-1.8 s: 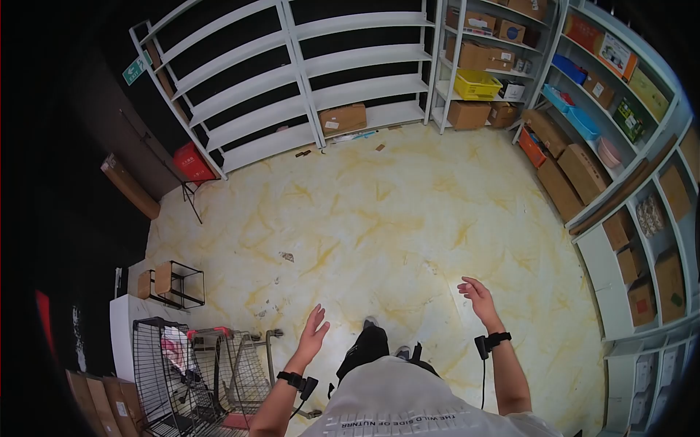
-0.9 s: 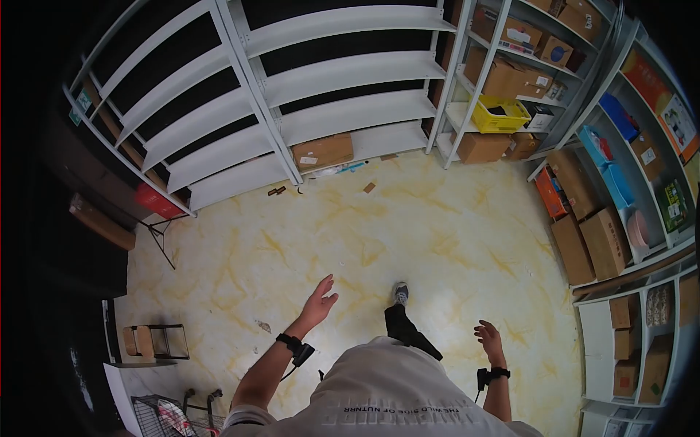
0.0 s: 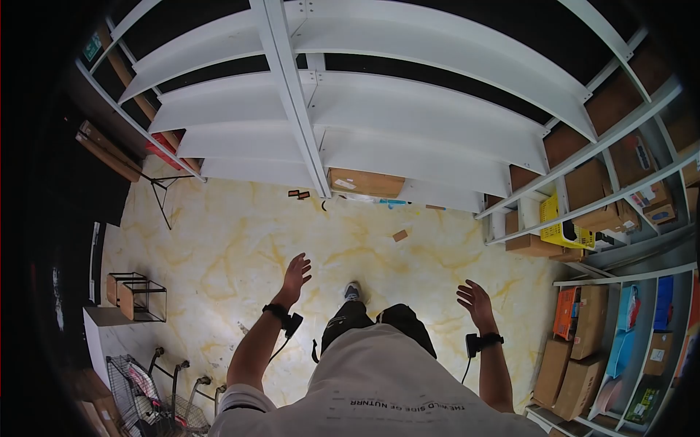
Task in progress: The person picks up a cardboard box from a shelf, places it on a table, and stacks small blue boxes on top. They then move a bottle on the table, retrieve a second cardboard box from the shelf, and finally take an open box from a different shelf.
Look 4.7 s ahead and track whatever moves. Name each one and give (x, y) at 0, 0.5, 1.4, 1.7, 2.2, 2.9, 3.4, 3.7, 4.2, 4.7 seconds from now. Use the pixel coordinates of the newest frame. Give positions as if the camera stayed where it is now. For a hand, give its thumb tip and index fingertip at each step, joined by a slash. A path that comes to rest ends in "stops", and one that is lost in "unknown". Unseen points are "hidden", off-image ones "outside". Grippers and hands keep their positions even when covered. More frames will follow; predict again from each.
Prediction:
taped cardboard box with Chinese print: (366, 184) (366, 184) (362, 181) (365, 183) (368, 185) (369, 195) (363, 204) (356, 229) (340, 271) (251, 355)
left hand: (302, 259)/(305, 254) (335, 189)/(332, 189) (332, 168)/(332, 169) (328, 182)/(330, 173) (332, 178)/(333, 179) (342, 204)/(343, 200) (329, 219)/(335, 218) (313, 245)/(323, 244) (283, 313)/(297, 300) (257, 424)/(257, 407)
right hand: (475, 284)/(466, 281) (446, 203)/(439, 207) (407, 178)/(407, 180) (408, 179)/(408, 180) (418, 175)/(418, 176) (420, 182)/(419, 180) (414, 190)/(409, 193) (410, 207)/(404, 210) (400, 225)/(394, 229) (260, 280)/(266, 287)

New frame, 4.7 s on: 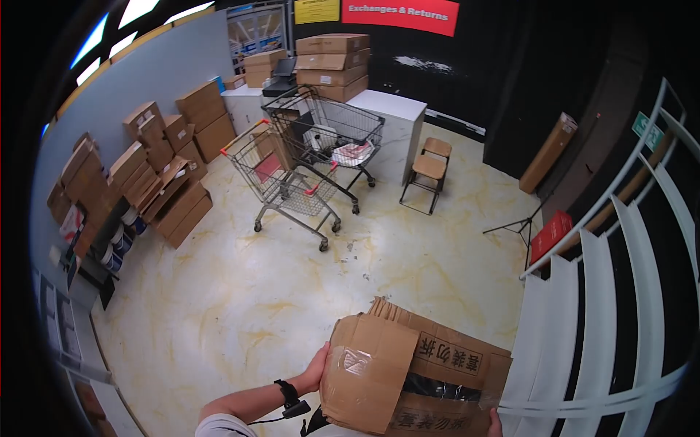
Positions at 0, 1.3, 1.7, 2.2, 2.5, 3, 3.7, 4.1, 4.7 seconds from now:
taped cardboard box with Chinese print: (416, 377) (210, 237) (183, 215) (160, 183) (162, 165) (177, 145) (200, 118) (210, 103) (215, 90)
left hand: (327, 347)/(348, 353) (172, 287)/(184, 284) (147, 263)/(158, 259) (127, 207)/(136, 205) (134, 186)/(142, 184) (154, 153)/(160, 154) (178, 124)/(183, 126) (188, 112)/(193, 113) (195, 96)/(199, 99)
right hand: (490, 409)/(478, 407) (249, 191)/(251, 198) (218, 177)/(222, 183) (197, 157)/(197, 164) (195, 143)/(194, 149) (203, 138)/(204, 142) (226, 110)/(224, 115) (234, 93)/(233, 97) (237, 83)/(236, 87)

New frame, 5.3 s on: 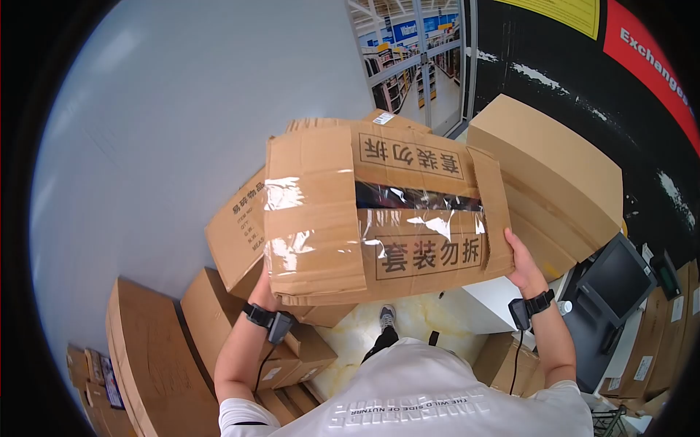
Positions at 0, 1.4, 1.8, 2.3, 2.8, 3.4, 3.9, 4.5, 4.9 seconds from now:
taped cardboard box with Chinese print: (385, 210) (395, 114) (395, 122) (392, 126) (392, 125) (395, 119) (396, 119) (407, 118) (422, 130)
left hand: (278, 244)/(301, 242) (341, 84)/(353, 91) (346, 88)/(357, 97) (340, 93)/(351, 102) (341, 83)/(339, 85) (347, 90)/(346, 84) (342, 90)/(342, 80) (362, 111)/(364, 87) (396, 129)/(405, 105)
right hand: (506, 230)/(489, 227) (441, 141)/(435, 142) (438, 137)/(433, 142) (436, 127)/(434, 133) (428, 116)/(435, 122) (427, 122)/(443, 133) (432, 158)/(441, 162) (449, 268)/(455, 253) (467, 317)/(478, 303)

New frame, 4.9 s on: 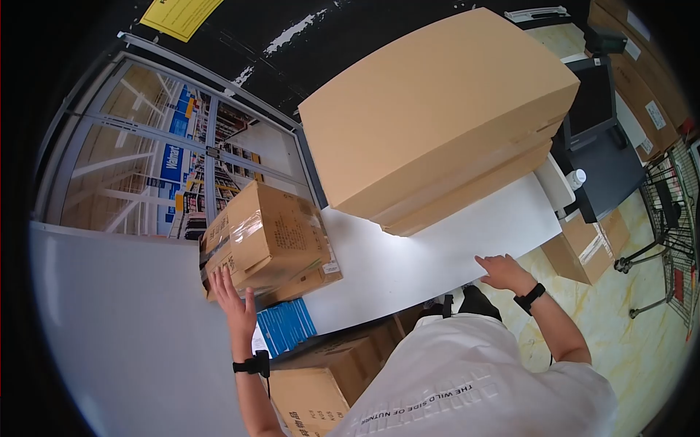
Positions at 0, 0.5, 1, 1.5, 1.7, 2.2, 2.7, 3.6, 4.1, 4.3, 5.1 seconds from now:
left hand: (248, 286)/(226, 267) (381, 315)/(394, 296) (428, 327)/(443, 304) (530, 349)/(547, 332) (566, 359)/(579, 343) (624, 339)/(631, 332) (661, 358)/(663, 357) unknown
right hand: (485, 280)/(479, 258) (513, 298)/(516, 274) (542, 330)/(551, 311) (591, 375)/(598, 362) (604, 391)/(610, 381) (614, 403)/(618, 397) (635, 414)/(637, 410) unknown

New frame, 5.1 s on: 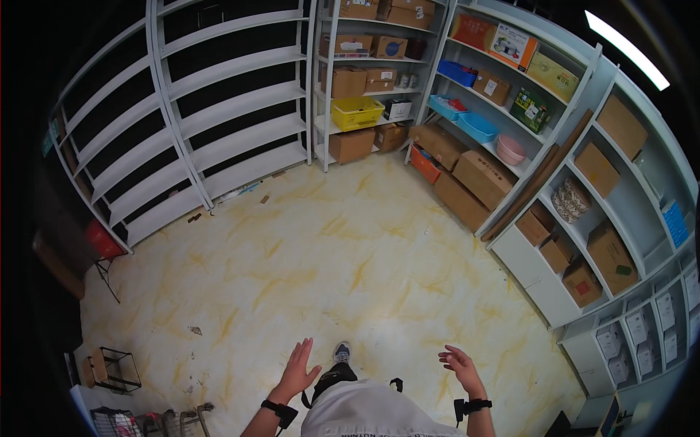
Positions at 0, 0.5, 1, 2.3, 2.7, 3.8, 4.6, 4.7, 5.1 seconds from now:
open cardboard box with blue pan logo: (389, 47) (389, 47) (389, 47) (389, 47) (389, 47) (397, 48) (393, 61) (390, 64) (382, 93)
left hand: (320, 368)/(311, 340) (364, 247)/(363, 225) (378, 166)/(360, 151) (374, 97)/(364, 91) (371, 88)/(365, 91) (381, 59)/(388, 61) (383, 80)/(386, 81) (383, 85)/(385, 86) (392, 124)/(380, 132)
right hand: (449, 357)/(446, 347) (474, 276)/(471, 275) (474, 154)/(469, 155) (425, 84)/(424, 85) (411, 52)/(412, 47) (423, 55)/(425, 54) (416, 66)/(416, 64) (413, 68)/(414, 66) (398, 88)/(396, 84)

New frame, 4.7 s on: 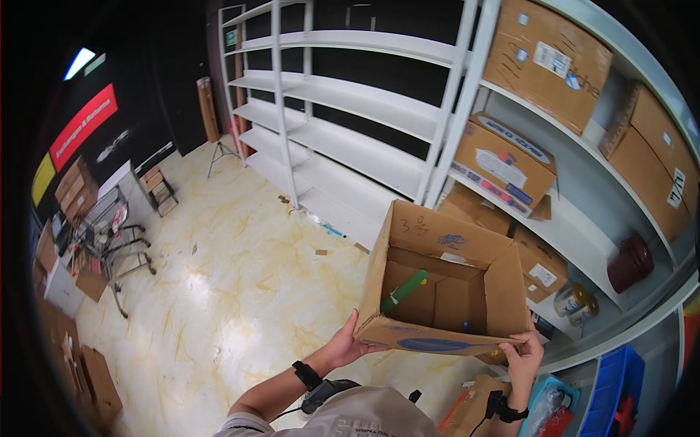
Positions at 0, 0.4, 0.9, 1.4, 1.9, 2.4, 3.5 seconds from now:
open cardboard box with blue pan logo: (445, 282) (232, 312) (124, 346) (93, 345) (77, 342) (63, 310) hidden
left hand: (356, 309)/(386, 313) (187, 350)/(197, 339) (128, 396)/(132, 388) (113, 400)/(117, 396) (93, 384)/(99, 384) (67, 344)/(72, 346) unknown
right hand: (501, 344)/(513, 340) (291, 351)/(302, 342) (151, 335)/(148, 325) (107, 321)/(102, 314) (83, 319)/(81, 313) (70, 297)/(70, 291) (51, 286)/(51, 283)

